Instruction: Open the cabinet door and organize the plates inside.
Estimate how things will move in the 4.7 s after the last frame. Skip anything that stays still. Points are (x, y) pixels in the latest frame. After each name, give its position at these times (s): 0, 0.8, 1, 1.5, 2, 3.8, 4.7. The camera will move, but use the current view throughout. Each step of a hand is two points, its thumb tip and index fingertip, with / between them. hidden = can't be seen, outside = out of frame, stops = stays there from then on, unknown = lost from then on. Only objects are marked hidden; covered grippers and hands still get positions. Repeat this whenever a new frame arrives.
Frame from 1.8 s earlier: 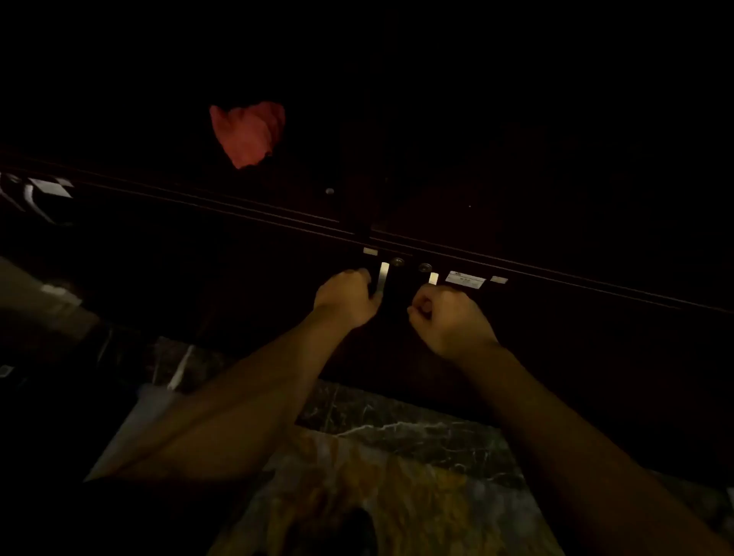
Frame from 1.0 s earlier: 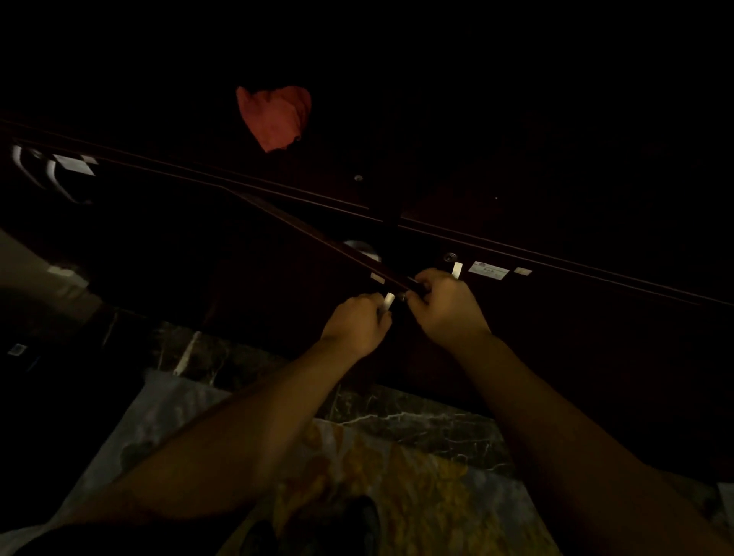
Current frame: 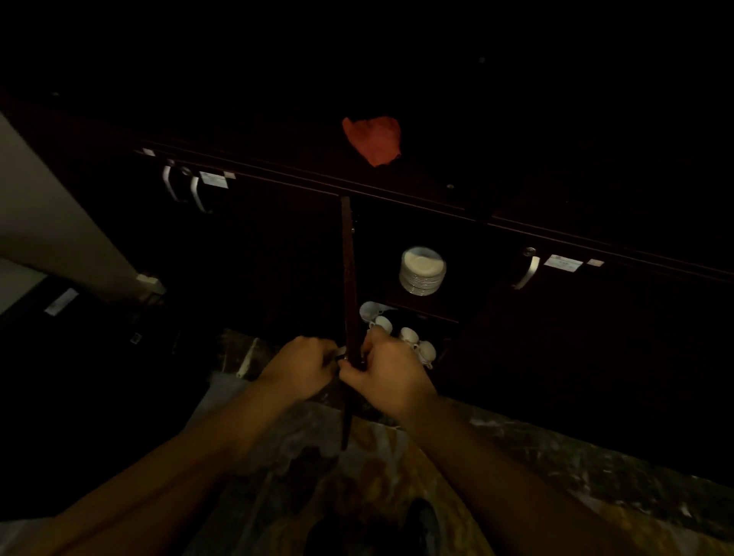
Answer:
dark wooden cabinet door: (347, 321) (311, 323) (301, 292) (301, 292) (301, 292) (301, 292) hidden
dark wooden cabinet door with label: (585, 350) (585, 350) (577, 341) (574, 339) (574, 356) (642, 422) hidden
left hand: (337, 360)/(330, 371) (355, 268)/(354, 258) (445, 290)/(440, 280) (527, 264)/(506, 243) (553, 293)/(542, 277) (510, 342)/(496, 334) (413, 258)/(404, 257)
right hand: (340, 362)/(363, 353) (426, 306)/(437, 313) (508, 283)/(518, 283) (531, 274)/(526, 273) (541, 311)/(541, 315) (573, 416)/(578, 428) (441, 325)/(451, 312)

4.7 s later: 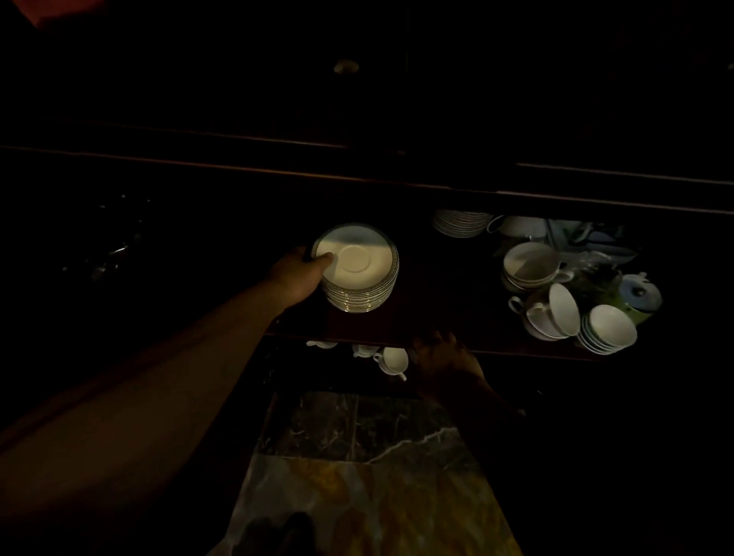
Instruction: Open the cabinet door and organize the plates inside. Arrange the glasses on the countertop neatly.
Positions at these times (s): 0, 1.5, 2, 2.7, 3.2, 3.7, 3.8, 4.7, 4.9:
stack of white saucers: (357, 267) (415, 263) (444, 261) (463, 259) (459, 273) (459, 273) hidden hidden hidden
left hand: (330, 252)/(317, 248) (399, 259)/(390, 256) (436, 258)/(422, 258) (458, 256)/(430, 256) (470, 353)/(459, 344) unknown
right hand: (403, 365)/(417, 331) (430, 370)/(425, 327) (459, 363)/(469, 324) (467, 380)/(469, 326) (498, 401)/(498, 373) unknown

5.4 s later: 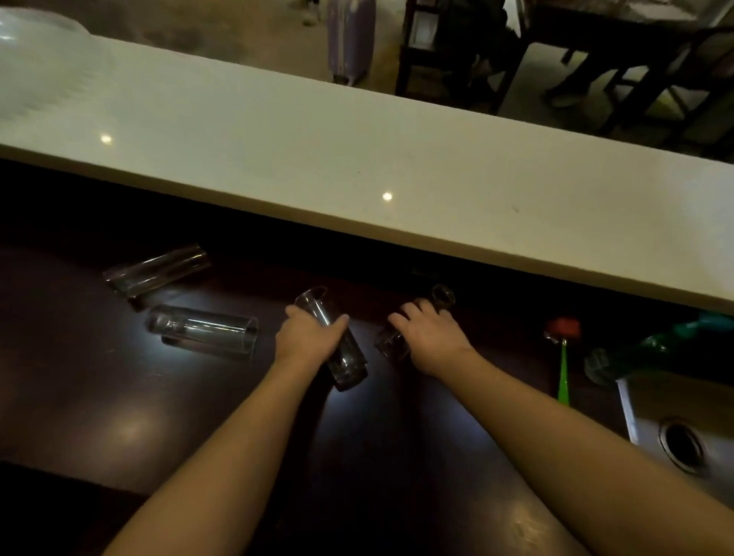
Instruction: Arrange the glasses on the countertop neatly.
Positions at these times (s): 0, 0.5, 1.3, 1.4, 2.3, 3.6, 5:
tall clear glass: (333, 337) (331, 337) (357, 324) (357, 323) (365, 317) stops
tall clear glass: (157, 271) (157, 271) (157, 271) (157, 271) (157, 271) (166, 266) (299, 355)
tall clear glass: (203, 329) (203, 329) (203, 329) (203, 329) (203, 329) (195, 329) (348, 376)
left hand: (345, 316)/(299, 318) (353, 331)/(313, 303) (374, 345)/(350, 296) (373, 345)/(353, 296) (342, 357)/(327, 315) (172, 287)/(167, 244) (309, 384)/(303, 337)
right hand: (411, 348)/(393, 315) (406, 361)/(387, 318) (406, 336)/(423, 305) (406, 336)/(423, 307) (401, 363)/(429, 340) (206, 356)/(226, 314) (329, 391)/(353, 345)

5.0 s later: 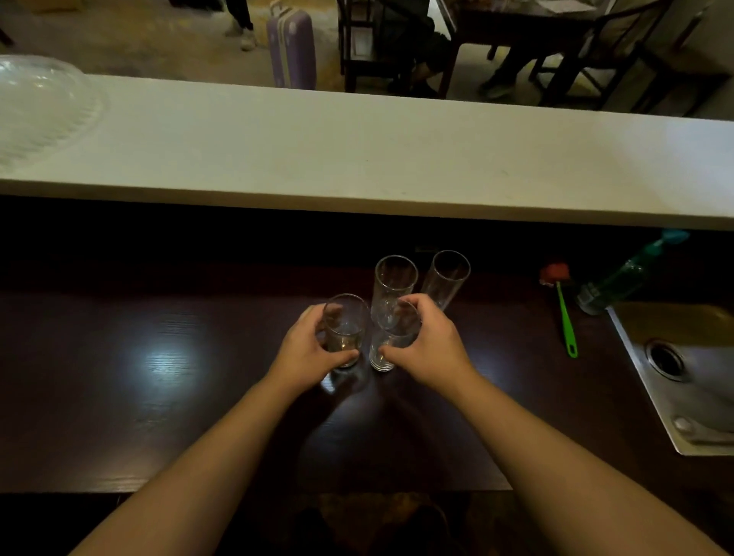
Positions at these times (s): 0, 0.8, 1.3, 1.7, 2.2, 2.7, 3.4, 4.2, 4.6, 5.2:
tall clear glass: (392, 290) (392, 290) (392, 290) (392, 290) (391, 286) (394, 297) (406, 312) (406, 312) (406, 312) (396, 305)
tall clear glass: (443, 283) (443, 283) (443, 283) (443, 283) (441, 283) (436, 294) (438, 301) stops
tall clear glass: (343, 330) (349, 322) (371, 330) (389, 330) (385, 330) (389, 341) (399, 354) (354, 326) (359, 319) (353, 303)
tall clear glass: (393, 336) (391, 332) (433, 332) (441, 328) (439, 328) (437, 337) (438, 338) (471, 308) stops
left hand: (356, 355)/(344, 312) (360, 348)/(348, 301) (381, 356)/(368, 305) (385, 319)/(357, 284) (352, 257)/(398, 280) (363, 274)/(400, 296) (412, 366)/(371, 305) (373, 346)/(345, 304) (423, 351)/(327, 304) (407, 329)/(335, 290)
right hand: (381, 351)/(394, 307) (378, 358)/(389, 320) (415, 354)/(427, 317) (472, 318)/(470, 298) (465, 268)/(431, 282) (461, 281)/(424, 297) (416, 360)/(445, 303) (449, 327)/(467, 295) (446, 334)/(461, 284) (452, 333)/(456, 294)

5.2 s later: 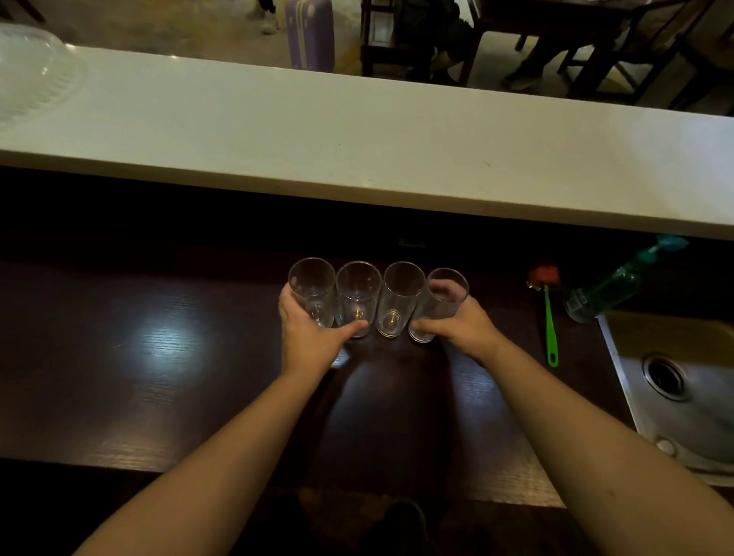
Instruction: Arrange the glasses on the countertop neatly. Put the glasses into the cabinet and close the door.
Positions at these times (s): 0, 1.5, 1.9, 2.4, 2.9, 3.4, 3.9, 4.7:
tall clear glass: (398, 299) (438, 314) (561, 449) outside hidden hidden hidden hidden
tall clear glass: (437, 305) (475, 330) (623, 503) outside hidden hidden hidden hidden
left hand: (369, 324)/(299, 278) (448, 333)/(447, 278) (566, 483)/(601, 425) outside unknown
right hand: (419, 331)/(429, 291) (456, 343)/(475, 310) (580, 498)/(642, 480) outside unknown

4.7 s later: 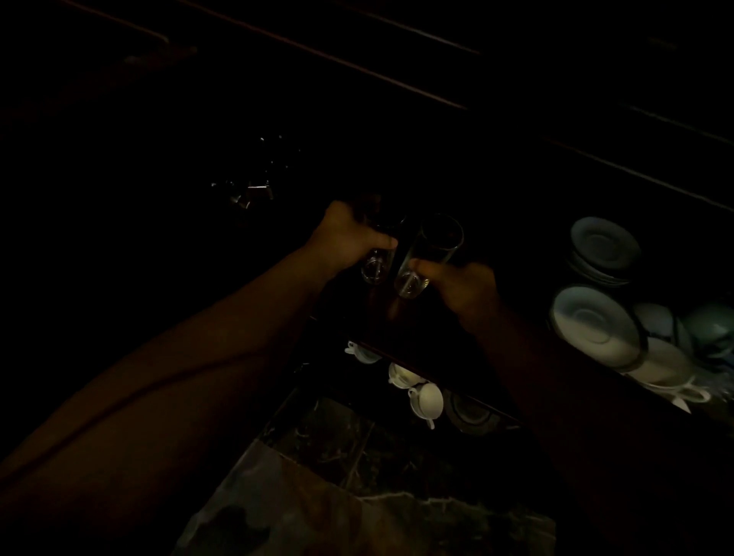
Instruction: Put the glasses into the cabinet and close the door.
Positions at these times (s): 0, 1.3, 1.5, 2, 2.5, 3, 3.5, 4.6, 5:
tall clear glass: (380, 246) (381, 264) stops
tall clear glass: (428, 256) (411, 273) stops
left hand: (395, 244)/(382, 208) (253, 495)/(234, 456) unknown
right hand: (411, 265)/(426, 268) (360, 480)/(364, 457) unknown

